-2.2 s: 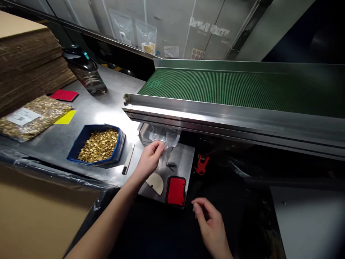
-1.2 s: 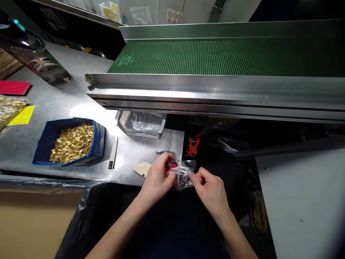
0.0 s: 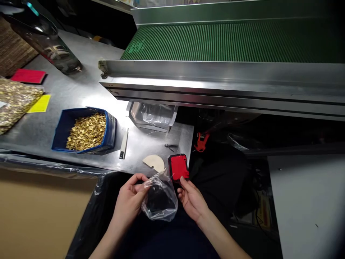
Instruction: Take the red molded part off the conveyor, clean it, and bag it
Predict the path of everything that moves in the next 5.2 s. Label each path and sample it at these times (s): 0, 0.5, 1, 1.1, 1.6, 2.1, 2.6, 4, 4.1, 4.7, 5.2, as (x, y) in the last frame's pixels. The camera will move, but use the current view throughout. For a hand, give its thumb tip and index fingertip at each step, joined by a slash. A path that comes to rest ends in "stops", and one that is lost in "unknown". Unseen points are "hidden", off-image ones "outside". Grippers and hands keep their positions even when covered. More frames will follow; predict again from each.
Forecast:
red and black molded part: (178, 167) (208, 191) (204, 188) (203, 185) (189, 184) (190, 184) (185, 185) (184, 221) (185, 219) (186, 208) (199, 215)
clear plastic bag: (160, 197) (184, 179) (196, 171) (198, 172) (184, 182) (190, 183) (187, 184) (183, 216) (185, 216) (186, 208) (200, 216)
left hand: (152, 180)/(146, 184) (180, 168)/(176, 175) (187, 179)/(188, 182) (187, 181)/(189, 183) (178, 180)/(176, 182) (175, 185)/(178, 185) (191, 207)/(199, 207) (178, 187)/(188, 198) (177, 209)/(188, 188) (183, 183)/(193, 190) (195, 202)/(194, 187)
right hand: (181, 177)/(179, 180) (213, 205)/(215, 204) (205, 197)/(207, 202) (206, 194)/(204, 195) (194, 180)/(195, 179) (210, 189)/(205, 186) (190, 194)/(188, 194) (192, 212)/(196, 217) (195, 214)/(199, 220) (198, 219)/(195, 220) (198, 199)/(199, 205)

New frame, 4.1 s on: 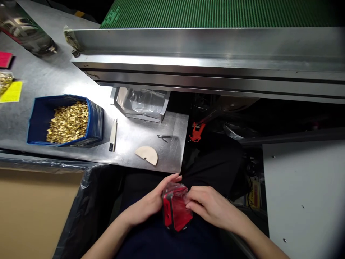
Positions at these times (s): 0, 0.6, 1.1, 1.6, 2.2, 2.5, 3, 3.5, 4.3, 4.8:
red and black molded part: (177, 209) (177, 198) (189, 205) (184, 204) (181, 195) (184, 184) (193, 195) (192, 231) (188, 214) (183, 234)
clear plastic bag: (176, 206) (177, 199) (190, 207) (185, 203) (184, 192) (186, 187) (193, 197) (196, 231) (192, 217) (186, 236)
left hand: (167, 200)/(180, 179) (174, 174)/(185, 180) (186, 192)/(185, 178) (194, 221)/(186, 180) (168, 208)/(171, 176) (187, 218)/(177, 164) (178, 207)/(176, 169) (186, 227)/(206, 211) (185, 220)/(181, 184) (174, 244)/(171, 225)
right hand: (187, 203)/(191, 209) (189, 209)/(186, 210) (188, 190)/(189, 196) (185, 188)/(182, 192) (197, 185)/(196, 196) (191, 185)/(186, 183) (192, 185)/(194, 193) (191, 239)/(189, 229) (181, 197)/(180, 197) (176, 223)/(173, 226)

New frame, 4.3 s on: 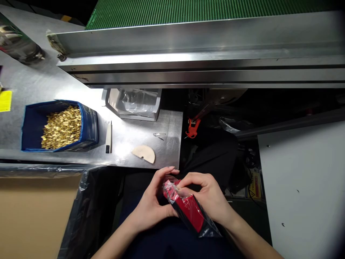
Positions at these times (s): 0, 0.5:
red and black molded part: (185, 206) (181, 226)
clear plastic bag: (188, 209) (183, 228)
left hand: (182, 213)/(177, 178) (173, 236)/(169, 219)
right hand: (177, 191)/(177, 191) (173, 216)/(171, 219)

